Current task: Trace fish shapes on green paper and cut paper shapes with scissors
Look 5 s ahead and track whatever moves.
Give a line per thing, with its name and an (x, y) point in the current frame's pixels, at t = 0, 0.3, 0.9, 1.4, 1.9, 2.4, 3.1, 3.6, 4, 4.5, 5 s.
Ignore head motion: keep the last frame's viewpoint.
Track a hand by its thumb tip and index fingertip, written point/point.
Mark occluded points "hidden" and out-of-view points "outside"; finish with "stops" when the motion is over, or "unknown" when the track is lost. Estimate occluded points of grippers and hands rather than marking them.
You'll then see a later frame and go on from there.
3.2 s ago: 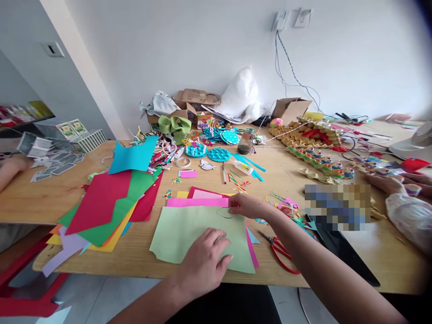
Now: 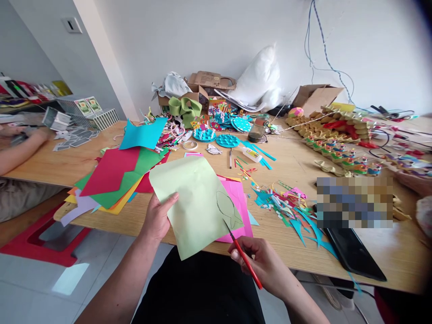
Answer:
light green paper sheet: (194, 203) (195, 204) (198, 204) (200, 205) (202, 206) (201, 207) (201, 210) (201, 211) (200, 212) (200, 214) (200, 216)
red-handled scissors: (242, 253) (243, 252) (247, 250) (248, 248) (248, 248) (246, 248) (246, 244) (244, 242) (242, 241) stops
left hand: (179, 193)/(173, 181) (180, 193)/(174, 180) (184, 191)/(176, 175) (189, 192)/(180, 175) (193, 194)/(182, 176) (195, 194)/(183, 178) (195, 196)/(186, 180) (196, 198)/(187, 182) (196, 198)/(186, 181) stops
right hand: (228, 252)/(233, 261) (227, 251)/(246, 262) (231, 251)/(241, 259) (231, 248)/(234, 254) (230, 247)/(240, 256) (228, 243)/(241, 255) (229, 234)/(239, 250) (227, 233)/(239, 248) (225, 232)/(235, 247) (231, 224)/(232, 245) (231, 224)/(230, 244)

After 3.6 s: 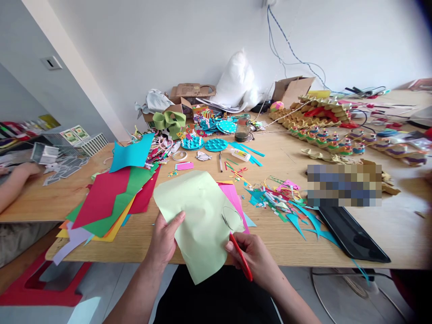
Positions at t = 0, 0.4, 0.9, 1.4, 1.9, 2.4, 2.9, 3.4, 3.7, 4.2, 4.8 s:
red-handled scissors: (238, 249) (237, 249) (236, 247) (235, 246) (235, 244) (244, 259) (265, 221) (256, 224) (255, 224) (253, 220) (251, 216)
left hand: (185, 211)/(176, 196) (185, 212)/(176, 195) (186, 212)/(178, 196) (186, 215)/(178, 197) (187, 215)/(179, 198) (177, 203)/(172, 190) (176, 201)/(176, 183) (178, 205)/(179, 187) (177, 205)/(178, 187) (181, 204)/(180, 186) (184, 200)/(183, 184)
right hand: (220, 243)/(236, 256) (219, 242)/(232, 255) (223, 233)/(229, 254) (223, 232)/(227, 253) (224, 230)/(227, 254) (230, 257)/(240, 273) (255, 233)/(267, 225) (250, 241)/(267, 231) (248, 239)/(268, 226) (245, 235)/(266, 225) (242, 227)/(262, 220)

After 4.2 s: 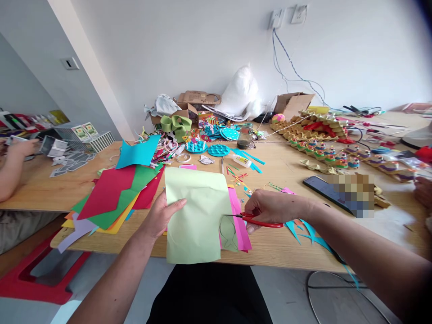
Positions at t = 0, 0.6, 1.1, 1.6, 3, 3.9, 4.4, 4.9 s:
light green paper sheet: (195, 215) (196, 213) (188, 207) (195, 219) (153, 231) (156, 231) (198, 223) hidden
red-handled scissors: (252, 219) (250, 215) (257, 221) (256, 231) (256, 231) (256, 231) (256, 231) hidden
small green paper piece with fish outline: hidden (224, 221) (224, 221) hidden (207, 213) (191, 166) stops
left hand: (188, 199)/(186, 184) (190, 196)/(188, 182) (180, 191)/(176, 177) (181, 205)/(184, 188) (135, 209)/(133, 199) (132, 212)/(132, 198) (182, 212)/(197, 196) unknown

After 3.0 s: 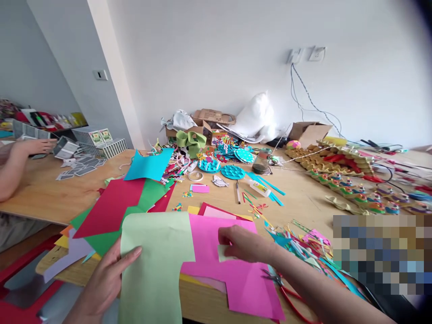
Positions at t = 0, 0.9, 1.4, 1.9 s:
light green paper sheet: (155, 265) (161, 267) (216, 271) hidden
small green paper piece with fish outline: (225, 253) (208, 189) stops
left hand: (144, 243)/(141, 223) (141, 249)/(141, 223) (203, 258)/(219, 234) unknown
right hand: (229, 250)/(222, 245) (208, 190)/(206, 203) (234, 187)/(239, 195) (219, 188)/(222, 193)

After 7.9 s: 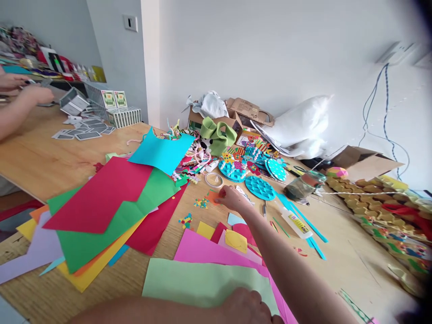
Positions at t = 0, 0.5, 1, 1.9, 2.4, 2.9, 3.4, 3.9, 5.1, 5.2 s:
small orange paper piece: (213, 197) (214, 196) (217, 195) (220, 193) (218, 195) (235, 236) (238, 233) (243, 221) stops
right hand: (216, 200)/(220, 198) (216, 202)/(218, 194) (219, 201)/(220, 196) (222, 192)/(225, 191) (218, 199)/(221, 196) (237, 240)/(236, 230) (239, 239)/(240, 233) (251, 228)/(251, 219) outside outside

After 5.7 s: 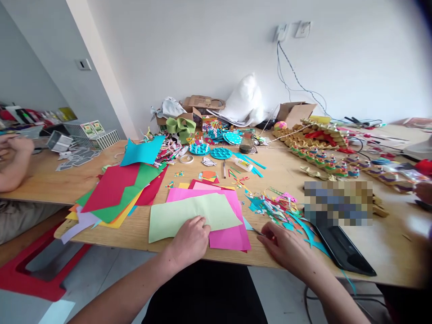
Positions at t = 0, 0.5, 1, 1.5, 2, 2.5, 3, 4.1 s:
light green paper sheet: (194, 215) (190, 182) (166, 164) (192, 184) (206, 209) (194, 229) hidden hidden
red-handled scissors: (260, 234) (276, 245) stops
large pink paper sheet: (223, 234) (223, 234) (207, 214) (237, 198) (298, 166) (217, 210) (209, 219) (203, 217)
left hand: (204, 233)/(209, 232) (170, 195)/(175, 194) (149, 181)/(150, 176) (187, 196)/(198, 187) (222, 244)/(218, 219) (191, 241)/(193, 227) (191, 243)/(196, 232) (193, 245)/(199, 235)
right hand: (262, 236)/(265, 240) (246, 232)/(245, 226) (243, 215)/(244, 210) unknown

